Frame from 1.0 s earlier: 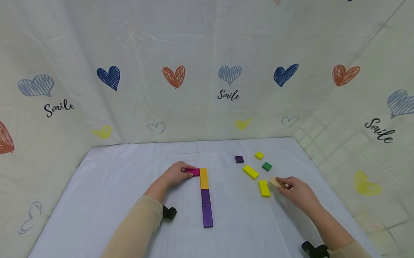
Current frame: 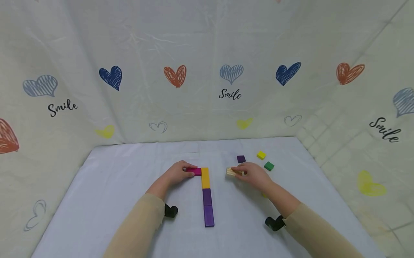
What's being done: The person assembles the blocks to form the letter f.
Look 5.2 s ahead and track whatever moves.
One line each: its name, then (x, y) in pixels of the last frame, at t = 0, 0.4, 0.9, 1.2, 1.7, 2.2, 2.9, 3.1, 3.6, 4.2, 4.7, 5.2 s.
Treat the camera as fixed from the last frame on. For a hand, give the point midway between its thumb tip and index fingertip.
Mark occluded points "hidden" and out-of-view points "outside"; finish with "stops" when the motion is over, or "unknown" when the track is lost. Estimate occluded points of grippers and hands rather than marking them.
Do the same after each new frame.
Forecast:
natural wood rectangular block: (233, 172) (221, 171) (216, 171) stops
yellow rectangular block: (265, 195) (265, 195) (265, 195) (265, 195) (265, 195) (265, 195) (265, 195) (265, 195) (265, 195) (262, 184) stops
right hand: (239, 174) (227, 172) (221, 171) (220, 171) (219, 172) (221, 169) (242, 173) (252, 176) (269, 183) (270, 188) stops

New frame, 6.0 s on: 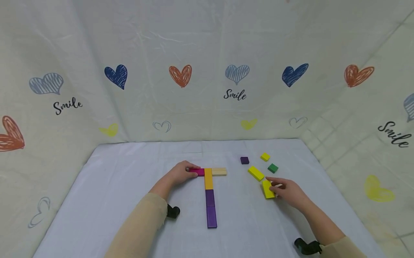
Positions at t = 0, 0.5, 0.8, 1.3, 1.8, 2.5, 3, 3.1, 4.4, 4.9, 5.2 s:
yellow rectangular block: (268, 189) (258, 180) (248, 173) (231, 164) (217, 158) (208, 159) (206, 160) stops
right hand: (273, 185) (264, 176) (253, 168) (237, 159) (223, 152) (214, 154) (211, 157) stops

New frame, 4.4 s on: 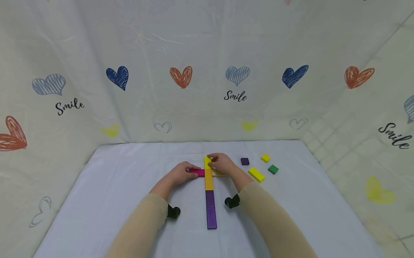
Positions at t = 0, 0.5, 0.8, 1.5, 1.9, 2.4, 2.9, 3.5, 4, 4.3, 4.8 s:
yellow rectangular block: (257, 174) (257, 174) (257, 174) (257, 174) (257, 174) (257, 174) (254, 174) (254, 174) (254, 170) (246, 163) (227, 153)
right hand: (213, 161) (213, 161) (212, 159) (222, 156) (240, 161) (259, 167) (259, 172) (257, 172) (258, 165) (252, 158) (234, 148)

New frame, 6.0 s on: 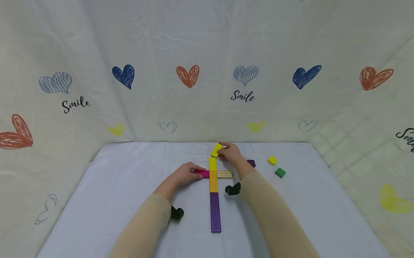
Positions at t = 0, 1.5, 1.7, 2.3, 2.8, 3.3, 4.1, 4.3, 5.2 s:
small purple square block: (251, 163) (251, 163) (251, 163) (251, 163) (251, 163) (251, 163) (251, 163) (251, 162) (233, 149)
right hand: (224, 147) (223, 150) (223, 150) (225, 148) (240, 151) (258, 158) (257, 163) (257, 162) (238, 149)

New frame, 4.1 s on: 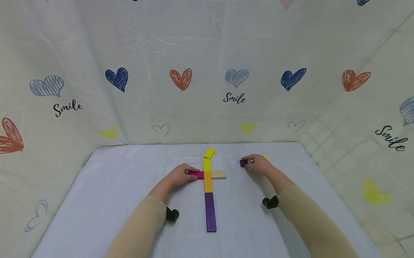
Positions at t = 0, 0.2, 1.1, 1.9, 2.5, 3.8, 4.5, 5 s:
small purple square block: (244, 163) (243, 162) (226, 149) (219, 148) stops
right hand: (250, 163) (249, 162) (231, 149) (224, 148) (223, 148) (233, 146) (265, 158) (274, 169)

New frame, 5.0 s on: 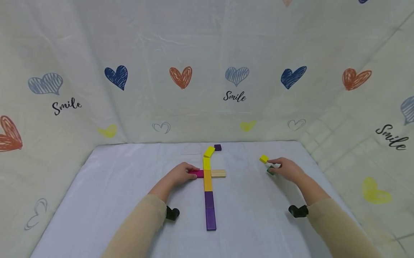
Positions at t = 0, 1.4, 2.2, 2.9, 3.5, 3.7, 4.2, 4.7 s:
small green square block: (271, 171) (272, 168) (262, 160) (242, 153) (230, 149) (229, 148) stops
right hand: (274, 167) (278, 169) (267, 160) (247, 152) (235, 148) (234, 149) stops

